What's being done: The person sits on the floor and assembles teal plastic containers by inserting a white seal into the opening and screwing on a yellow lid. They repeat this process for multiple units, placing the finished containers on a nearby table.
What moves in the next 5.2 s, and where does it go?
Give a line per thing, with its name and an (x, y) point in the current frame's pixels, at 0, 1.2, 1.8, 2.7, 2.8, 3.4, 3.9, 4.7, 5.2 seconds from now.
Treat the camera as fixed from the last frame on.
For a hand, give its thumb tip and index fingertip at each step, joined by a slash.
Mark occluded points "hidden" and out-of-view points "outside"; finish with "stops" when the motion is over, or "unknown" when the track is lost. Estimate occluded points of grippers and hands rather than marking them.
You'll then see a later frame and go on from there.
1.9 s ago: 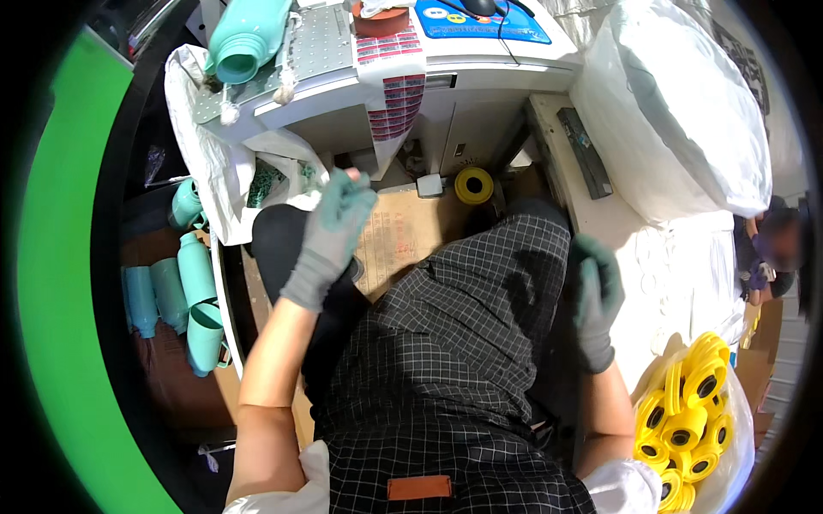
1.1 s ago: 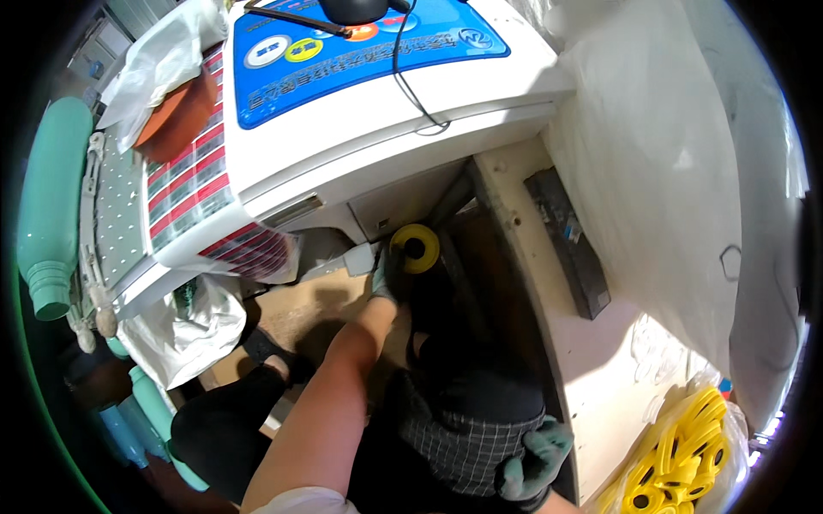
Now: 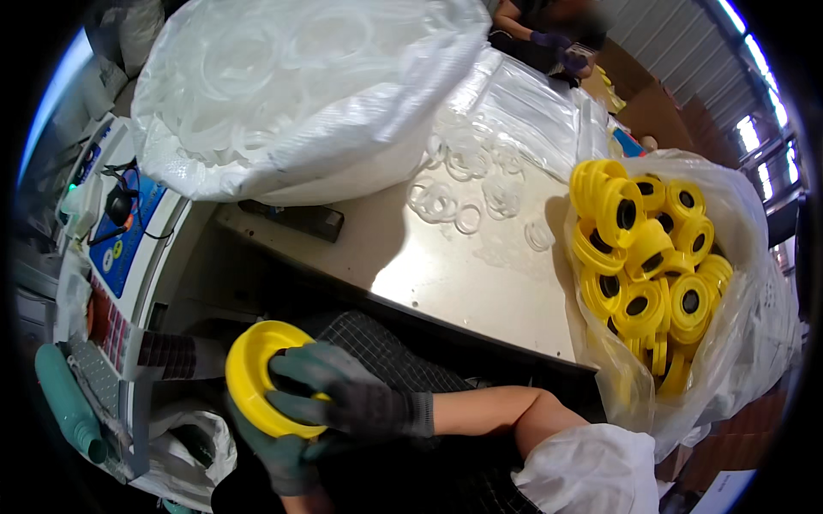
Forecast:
bunch of white seal rings: hidden hidden hidden outside outside (454, 167) (454, 209) stops
teal container with handle: outside outside outside outside outside outside outside outside (295, 470)
left hand: (282, 417)/(240, 367) (309, 435)/(292, 421) (272, 374)/(191, 337) (317, 134)/(262, 46) (312, 132)/(259, 43) (324, 237)/(230, 138) (258, 508)/outside outside (292, 500)/(232, 503)
right hand: (304, 440)/(274, 396) (299, 123)/(245, 28) (330, 54)/(300, 15) outside outside (460, 178)/(459, 138) (450, 99)/(459, 80) (309, 496)/(268, 482) (327, 493)/(266, 423)

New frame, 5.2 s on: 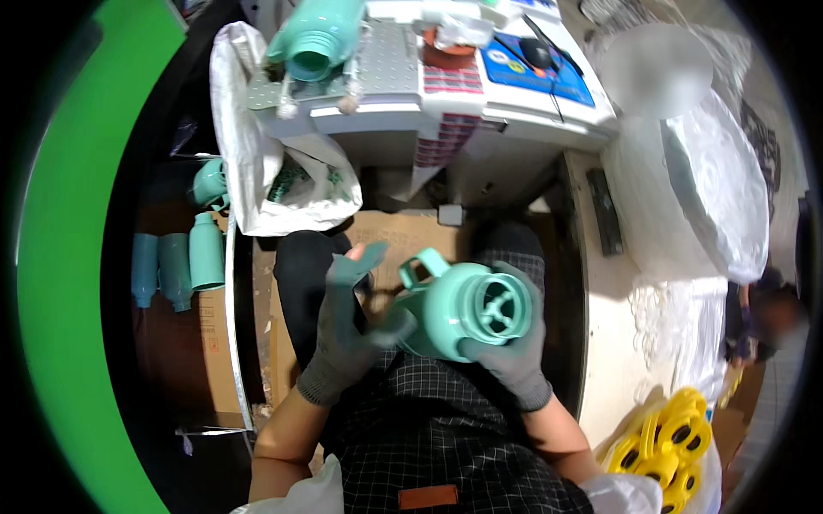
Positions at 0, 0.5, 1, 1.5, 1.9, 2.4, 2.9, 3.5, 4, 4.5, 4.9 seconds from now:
teal container with handle: (460, 308) (412, 322) (408, 325) (420, 343) (475, 340) (470, 322) (458, 316) (453, 321) (466, 344) (527, 327) (534, 303)
white seal ring: hidden hidden hidden hidden (641, 311) (583, 307) (462, 294) hidden hidden hidden hidden
teal plastic sprue piece: (498, 308) (482, 378) (475, 308) (466, 239) hidden hidden hidden hidden hidden hidden hidden
left hand: (411, 316)/(371, 252) (479, 387)/(516, 302) (457, 354)/(462, 265) (444, 396)/(463, 332) (470, 372)/(504, 321) (479, 360)/(503, 285) (448, 349)/(451, 320) (423, 303)/(440, 283) (476, 317)/(503, 294) (464, 233)/(457, 204) (434, 177)/(422, 145)
right hand: (459, 347)/(504, 267) (487, 382)/(479, 359) (555, 385)/(567, 368) (441, 233)/(455, 211) (635, 308)/(639, 307) (624, 310)/(629, 300) (450, 363)/(472, 310) (425, 358)/(438, 339) (448, 362)/(475, 356) (600, 379)/(586, 352) (549, 386)/(596, 349)

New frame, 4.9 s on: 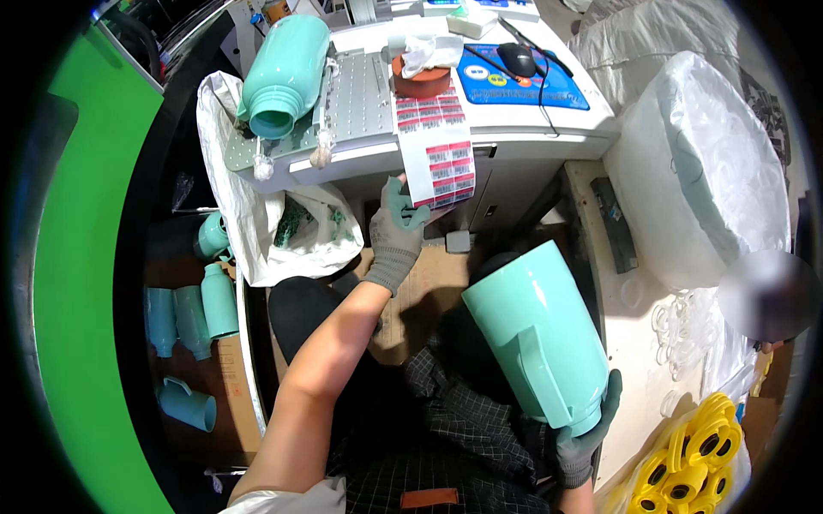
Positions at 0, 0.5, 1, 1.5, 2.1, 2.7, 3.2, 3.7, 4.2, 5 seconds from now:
teal container with handle: (285, 73) (285, 73) (285, 73) (264, 68) (371, 409) (370, 398) (381, 349) (406, 318) (424, 341) (441, 387)
teal container with handle: (540, 337) (535, 319) (528, 326) (553, 257) (263, 75) (276, 73) stops
yellow lid with black center: hidden hidden hidden hidden hidden hidden (718, 447) (635, 416) (596, 356) (548, 409)
red barcode sticker: hidden (406, 216) (489, 291) (533, 197) hidden hidden (406, 394) (407, 330) (432, 347) (471, 372)
left hand: (423, 212)/(406, 180) (405, 224)/(394, 215) (477, 290)/(482, 288) (272, 134)/(268, 94) (385, 401)/(357, 337) (336, 395)/(336, 337) (306, 331)/(298, 286) (318, 326)/(318, 292) (318, 334)/(332, 314) (331, 338)/(349, 341)
right hand: (560, 423)/(613, 374) (536, 404)/(595, 367) (518, 412)/(581, 373) (584, 370)/(637, 309) (282, 137)/(263, 70) (249, 163)/(247, 114) (696, 430)/(717, 423) (647, 405)/(649, 382) (595, 340)/(599, 319) (541, 412)/(558, 366)

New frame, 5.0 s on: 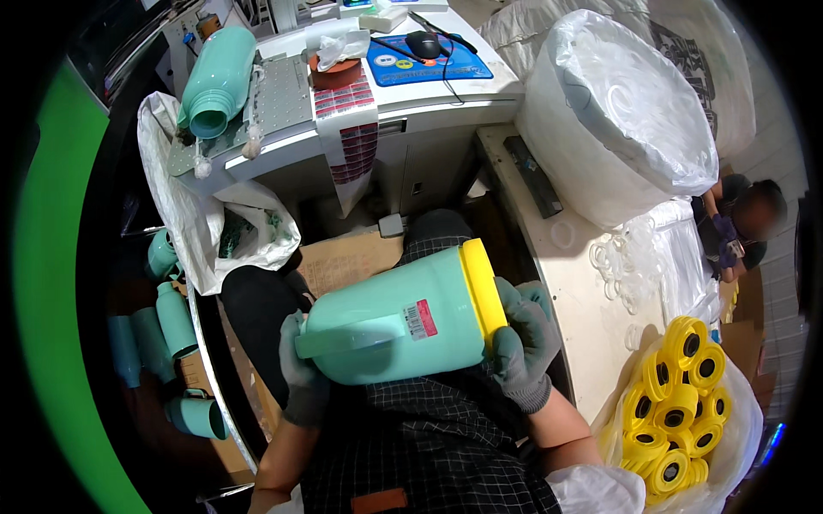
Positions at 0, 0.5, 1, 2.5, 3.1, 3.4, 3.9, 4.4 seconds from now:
teal container with handle: (390, 325) (526, 362) hidden (691, 224) stops
teal container with handle: (176, 320) (176, 320) (176, 320) (338, 381) (351, 381) (337, 395) (354, 369) (382, 361)
yellow lid with black center: (482, 298) (609, 323) (692, 282) (691, 248) stops
white seal ring: (563, 234) (563, 234) (563, 234) (563, 234) (563, 234) (563, 234) (563, 234) (408, 295)
teal plastic sprue piece: hidden hidden hidden (425, 423) (479, 416) (259, 234) hidden hidden
left hand: (287, 319)/(303, 319) (506, 424)/(514, 373) (226, 322)/(212, 324) (426, 405)/(425, 351) (399, 405)/(370, 330) (392, 448)/(386, 378) (399, 389)/(397, 317) (414, 378)/(424, 311)
right hand: (491, 336)/(498, 291) (584, 328)/(583, 305) (680, 268)/(674, 247) (434, 431)/(425, 413) (464, 423)/(459, 403) (277, 268)/(286, 189) (550, 255)/(557, 247) (412, 353)/(417, 329)

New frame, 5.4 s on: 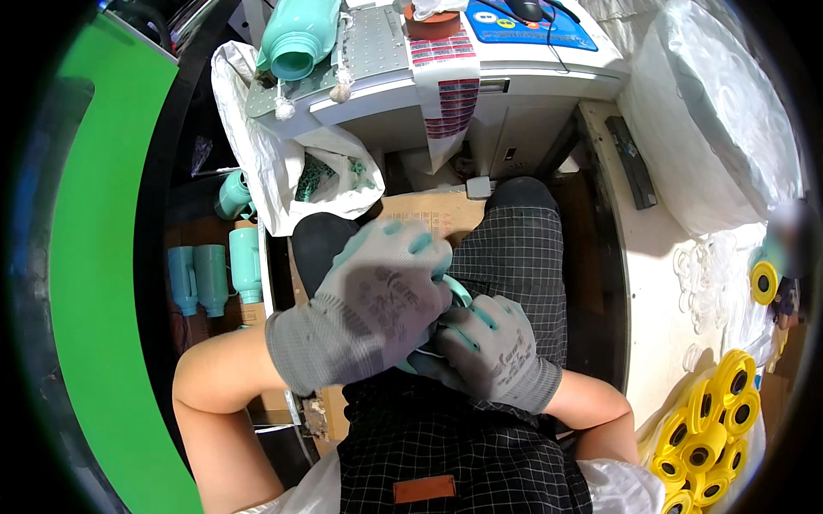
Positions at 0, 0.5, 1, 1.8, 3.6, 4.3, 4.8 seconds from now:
teal container with handle: (300, 33) (300, 33) (300, 33) (300, 33) (344, 316) (429, 317) (432, 291)
teal container with handle: (444, 315) (488, 333) (589, 251) (561, 263) (300, 18) (306, 23) (306, 23)
left hand: (420, 322)/(429, 295) (480, 328)/(469, 261) (408, 131)/(385, 123) (444, 145)/(439, 132) (406, 306)/(384, 255) (369, 297)/(364, 240) (350, 232)/(341, 201)
right hand: (428, 367)/(442, 345) (502, 381)/(533, 356) (594, 346)/(642, 299) (537, 350)/(603, 321) (348, 77)/(294, 49) (362, 150)/(354, 99) (717, 381)/(726, 368)

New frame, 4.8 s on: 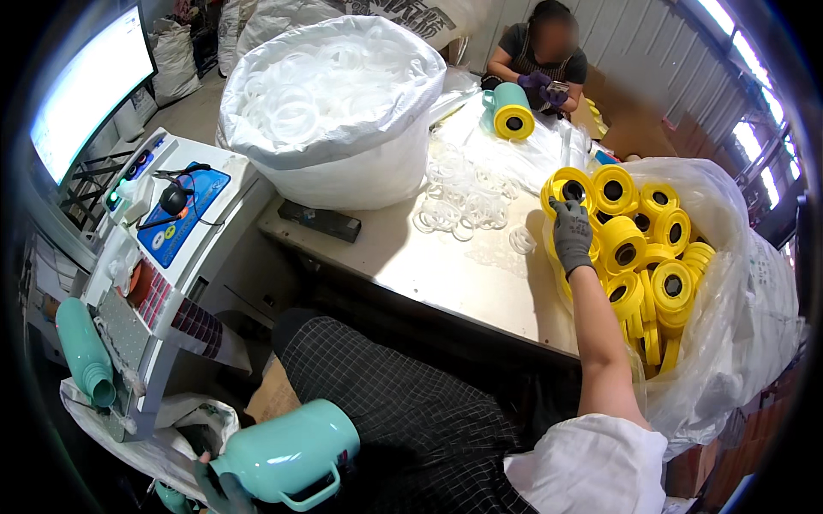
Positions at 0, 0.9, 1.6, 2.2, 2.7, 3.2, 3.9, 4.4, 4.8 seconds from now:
teal container with handle: (289, 455) (293, 432) (250, 460) (426, 254) hidden hidden (547, 138) stops
teal container with handle: outside outside outside outside outside outside outside (315, 498) (299, 486)
yellow lid with black center: (568, 193) (340, 336) (262, 416) (425, 258) (544, 164) stops
red barcode sticker: (342, 457) (312, 426) (313, 422) hidden hidden hidden hidden hidden hidden
teal plastic sprue piece: hidden hidden hidden hidden hidden hidden (276, 494) (346, 451) (404, 407)
left hand: (224, 468)/(204, 455) (251, 487)/(256, 470) (263, 485)/(270, 475) (335, 464)/(249, 442) outside outside (321, 496)/(242, 472) (398, 435)/(348, 375) (371, 444)/(306, 395)
right hand: (560, 215)/(553, 201) (366, 325)/(361, 299) (341, 414)/(316, 370) (475, 255)/(440, 249) (472, 201)/(451, 196) (281, 347)/(273, 344) (345, 492)/(278, 460) (389, 428)/(360, 418) (387, 417)/(386, 408)

